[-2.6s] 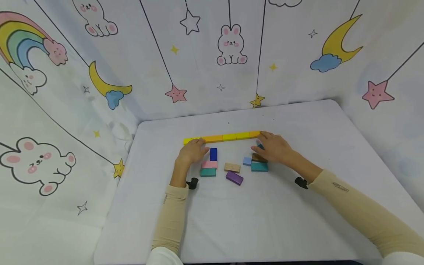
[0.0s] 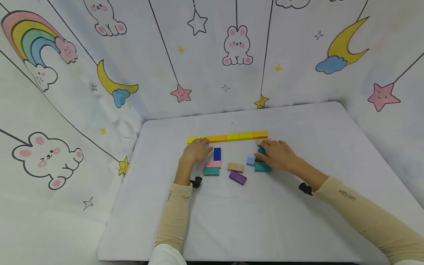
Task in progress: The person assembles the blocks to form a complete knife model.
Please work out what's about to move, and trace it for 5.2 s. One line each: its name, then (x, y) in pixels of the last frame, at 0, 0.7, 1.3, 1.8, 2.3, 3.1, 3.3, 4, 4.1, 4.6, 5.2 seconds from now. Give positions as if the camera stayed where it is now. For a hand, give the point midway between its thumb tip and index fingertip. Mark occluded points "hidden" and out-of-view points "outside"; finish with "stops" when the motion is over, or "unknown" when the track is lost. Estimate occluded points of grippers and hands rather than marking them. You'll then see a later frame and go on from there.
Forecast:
light tan wooden block: (264, 143) (254, 144) (249, 145) (245, 145) (242, 146) (236, 146) (236, 146) (232, 145) (231, 146) (229, 146) (226, 145)
right hand: (260, 150) (252, 151) (246, 152) unknown

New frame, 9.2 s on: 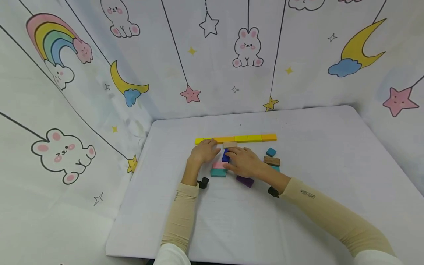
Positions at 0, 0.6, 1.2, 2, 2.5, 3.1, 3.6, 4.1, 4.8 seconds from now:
dark blue block: (227, 155) (229, 156) (233, 156) (238, 155) (242, 154) (246, 150) (246, 148) stops
right hand: (226, 160) (230, 161) (234, 162) (239, 162) (243, 160) (246, 159) (244, 157) (243, 155) (242, 154)

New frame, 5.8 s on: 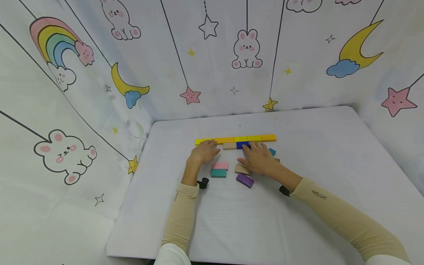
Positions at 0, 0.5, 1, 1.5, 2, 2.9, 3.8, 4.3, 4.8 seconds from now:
long teal block: hidden hidden hidden (268, 170) (270, 170) (276, 170) (288, 170) (291, 166) (290, 157)
right hand: (242, 154) (247, 156) (255, 161) (261, 169) (269, 178) (276, 183) (288, 183) (291, 178) (290, 168)

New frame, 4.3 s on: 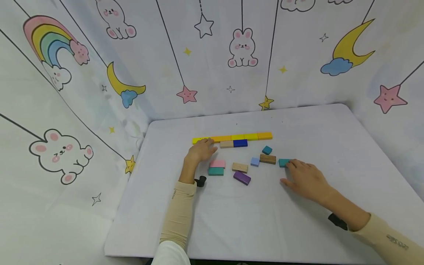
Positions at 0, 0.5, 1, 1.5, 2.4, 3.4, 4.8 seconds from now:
long teal block: (286, 163) (286, 154) (283, 150) (280, 147) (272, 144) (266, 143) (256, 143)
right hand: (287, 175) (286, 165) (283, 159) (280, 155) (274, 150) (266, 149) (255, 149)

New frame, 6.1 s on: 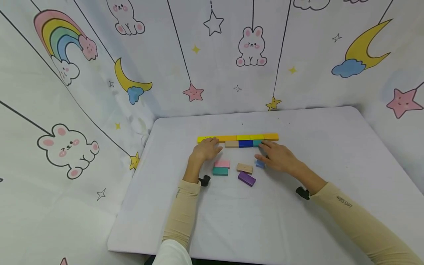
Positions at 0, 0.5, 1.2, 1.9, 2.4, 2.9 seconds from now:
right hand: (260, 151) (260, 150) (266, 153) (269, 159) (271, 157) (271, 156)

